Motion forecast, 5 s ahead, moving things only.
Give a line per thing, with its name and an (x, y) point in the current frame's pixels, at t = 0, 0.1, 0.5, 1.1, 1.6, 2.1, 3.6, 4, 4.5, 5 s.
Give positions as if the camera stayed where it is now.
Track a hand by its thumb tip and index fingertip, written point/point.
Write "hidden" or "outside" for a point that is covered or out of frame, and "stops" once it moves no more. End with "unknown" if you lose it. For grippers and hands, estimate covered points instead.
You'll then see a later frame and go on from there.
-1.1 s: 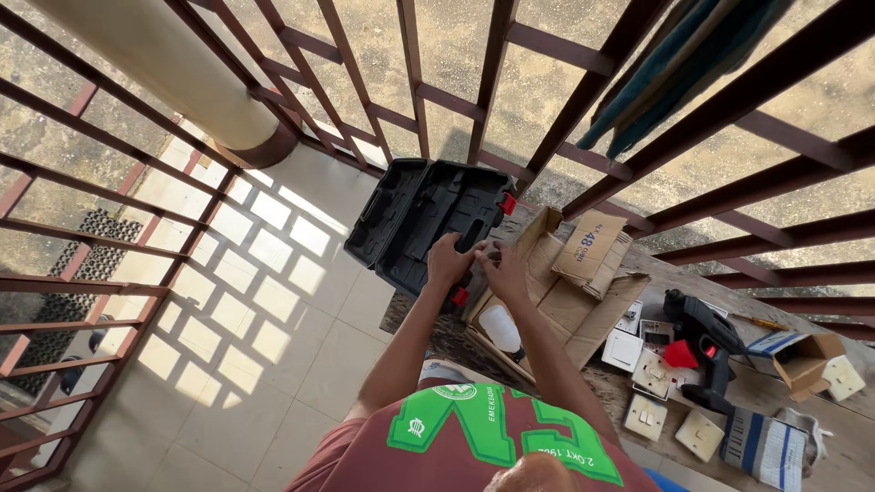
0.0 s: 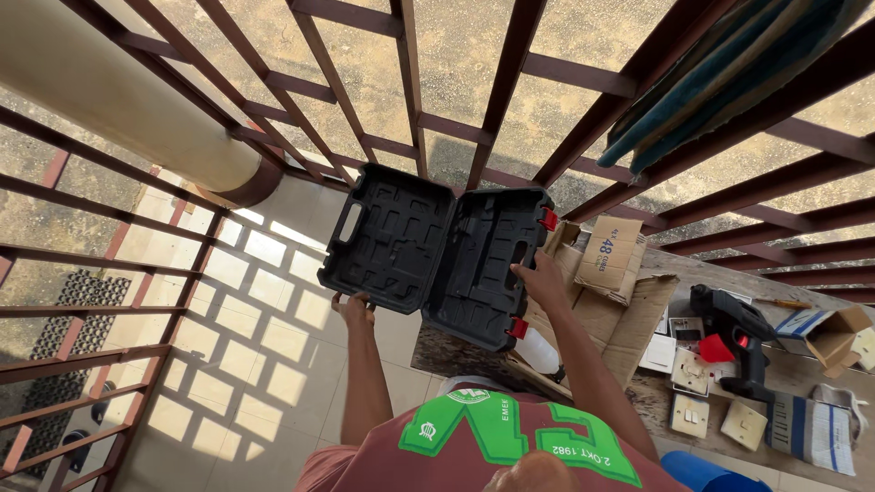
black tool case with red latches: (444, 257) (443, 252) (487, 232) (511, 190) (541, 176) (531, 177) stops
large open cardboard box: (591, 307) (591, 307) (591, 307) (591, 307) (591, 307) (570, 320) (508, 278) (507, 273) (504, 272) (540, 271)
white plastic bottle with black cap: (539, 351) (539, 351) (539, 351) (539, 351) (539, 351) (539, 351) (539, 351) (451, 254) (553, 277) (740, 335)
left hand: (368, 297)/(338, 290) (367, 288)/(332, 278) (455, 295)/(428, 243) (450, 215)/(461, 167) (480, 186)/(483, 129) (474, 212)/(442, 177) (448, 274)/(437, 277) (428, 288)/(435, 283) (422, 285)/(423, 277) (553, 282)/(544, 276)
right hand: (514, 266)/(522, 267) (506, 263)/(519, 265) (488, 224)/(492, 230) (506, 179)/(503, 182) (528, 176)/(532, 167) (570, 246)/(572, 238) (568, 305)/(566, 307) (427, 261)/(458, 234) (537, 276)/(545, 258) (681, 335)/(725, 322)

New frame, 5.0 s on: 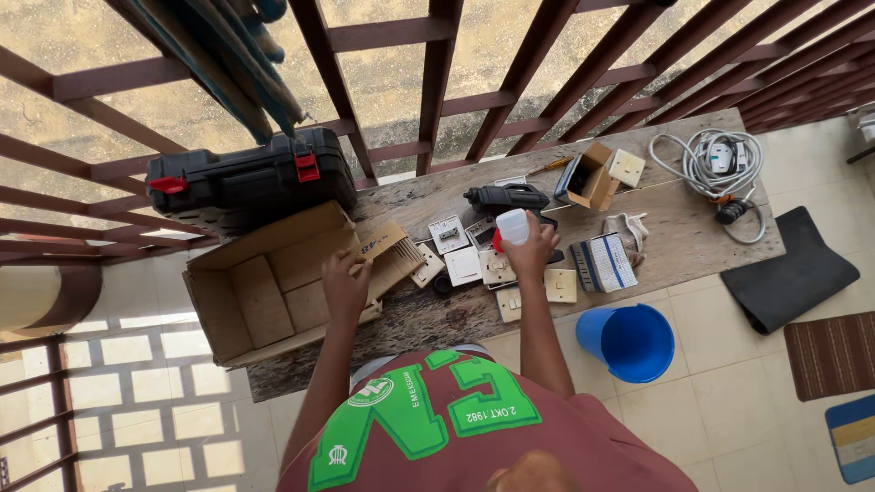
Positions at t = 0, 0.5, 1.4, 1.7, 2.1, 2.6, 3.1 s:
large open cardboard box: (273, 284) (278, 297) (299, 302) (302, 298) (291, 298) (295, 296) (299, 290)
white plastic bottle with black cap: (514, 227) (530, 216) (565, 236) stops
left hand: (369, 263)/(361, 262) (364, 285)/(345, 268) (351, 254)/(346, 250) (361, 276)/(357, 271) (380, 324)/(343, 285) (382, 348)/(374, 332) (380, 342)/(376, 334)
right hand: (505, 243)/(529, 214) (516, 239)/(544, 201) (415, 273)/(426, 254) (418, 263)/(422, 240) (403, 257)/(401, 222) (390, 239)/(382, 235) (379, 248)/(365, 243)

